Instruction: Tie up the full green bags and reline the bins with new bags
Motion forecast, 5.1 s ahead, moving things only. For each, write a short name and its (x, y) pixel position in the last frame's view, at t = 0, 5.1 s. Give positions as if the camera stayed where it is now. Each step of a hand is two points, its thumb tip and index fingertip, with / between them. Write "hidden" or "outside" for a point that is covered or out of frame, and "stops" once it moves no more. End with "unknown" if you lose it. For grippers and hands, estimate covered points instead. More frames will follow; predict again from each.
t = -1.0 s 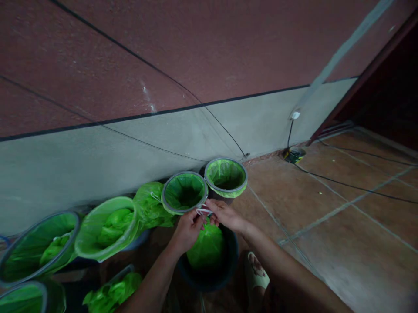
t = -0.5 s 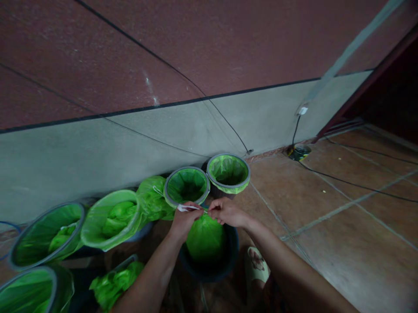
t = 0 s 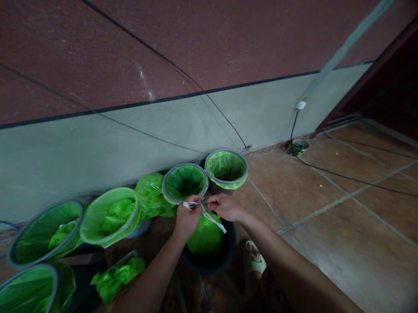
full green bag with white drawstring: (205, 235) (93, 220)
bin with pale green liner over its rim: (111, 217) (146, 239)
left hand: (201, 205)/(203, 201) (146, 266)/(148, 265)
right hand: (206, 207)/(205, 211) (131, 207)/(131, 210)

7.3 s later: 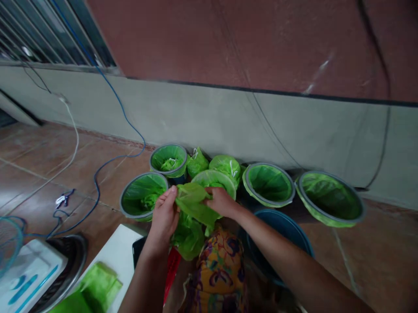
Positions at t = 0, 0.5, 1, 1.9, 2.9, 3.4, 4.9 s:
empty green bin bag: (192, 211) (336, 252) outside outside hidden (365, 311) hidden
left hand: (176, 187)/(183, 192) (263, 239)/(248, 242) outside/(302, 300) (315, 308)/(302, 273) (311, 273)/(292, 226) (257, 246)/(258, 229) unknown
right hand: (201, 202)/(197, 196) outside/(408, 231) unknown

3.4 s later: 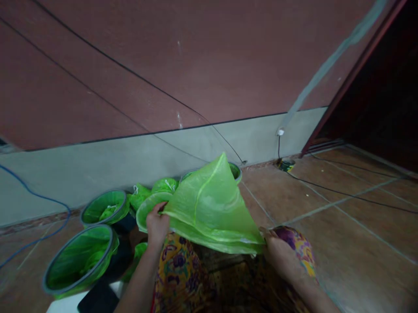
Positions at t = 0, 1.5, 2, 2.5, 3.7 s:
empty green bin bag: (212, 209) (257, 180) (197, 226) (187, 241) (165, 283)
left hand: (169, 214)/(170, 206) (140, 169)/(127, 150) (140, 221)/(142, 208) (143, 218)/(143, 218) (117, 305)/(116, 300)

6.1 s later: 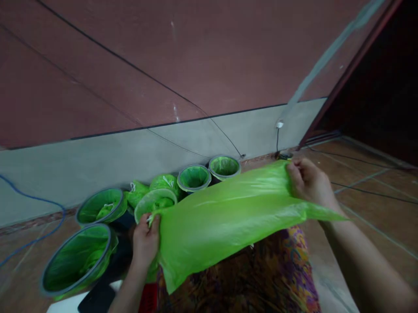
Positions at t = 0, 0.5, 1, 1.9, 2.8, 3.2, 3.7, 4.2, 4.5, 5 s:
empty green bin bag: (225, 217) (271, 243) (276, 239) (299, 248) (266, 215) (258, 213) (235, 201) (193, 199) (209, 206) (213, 206)
left hand: (159, 216)/(158, 220) (227, 207)/(222, 198) (296, 259)/(295, 233) unknown
right hand: (288, 169)/(287, 173) (346, 235)/(341, 241) (334, 224)/(326, 232) (348, 253)/(342, 252) (337, 216)/(341, 195) (330, 218)/(317, 206) (287, 200)/(284, 199) (227, 204)/(225, 200) (217, 204)/(215, 200) (219, 206)/(215, 206)

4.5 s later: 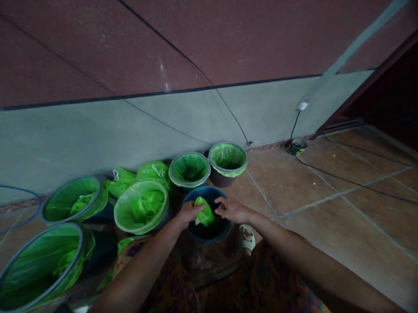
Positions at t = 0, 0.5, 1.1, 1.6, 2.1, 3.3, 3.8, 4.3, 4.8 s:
empty green bin bag: (204, 212) (210, 210) (208, 211) (210, 209) (211, 211) (210, 218) stops
left hand: (207, 206)/(204, 207) (207, 212)/(210, 209) (198, 201)/(206, 199) (196, 199)/(192, 189) (196, 202)/(195, 207) (197, 195)/(197, 202) (191, 197)/(191, 200) (197, 195)/(198, 198) (206, 197)/(202, 204)
right hand: (215, 212)/(213, 204) (218, 210)/(213, 208) (207, 210)/(207, 204) (215, 198)/(211, 200) (224, 199)/(224, 200) (216, 197)/(214, 196) (222, 192)/(222, 196) (219, 195)/(220, 199) (211, 196)/(210, 198)

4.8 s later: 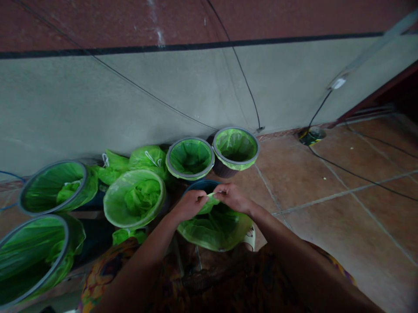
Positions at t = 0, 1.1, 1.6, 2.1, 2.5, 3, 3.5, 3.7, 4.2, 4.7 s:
empty green bin bag: (214, 223) (222, 218) (221, 217) (222, 218) (222, 219) (223, 223) (219, 213) (219, 210) (214, 216) (220, 229)
left hand: (209, 198)/(204, 207) (194, 188)/(199, 189) (201, 188)/(202, 195) (197, 187)/(198, 191) (198, 186)/(200, 189) (205, 192)/(208, 193) (182, 191)/(186, 187) (179, 190)/(181, 185) (183, 195)/(184, 199) (205, 194)/(207, 196)
right hand: (215, 196)/(213, 198) (229, 192)/(226, 190) unknown

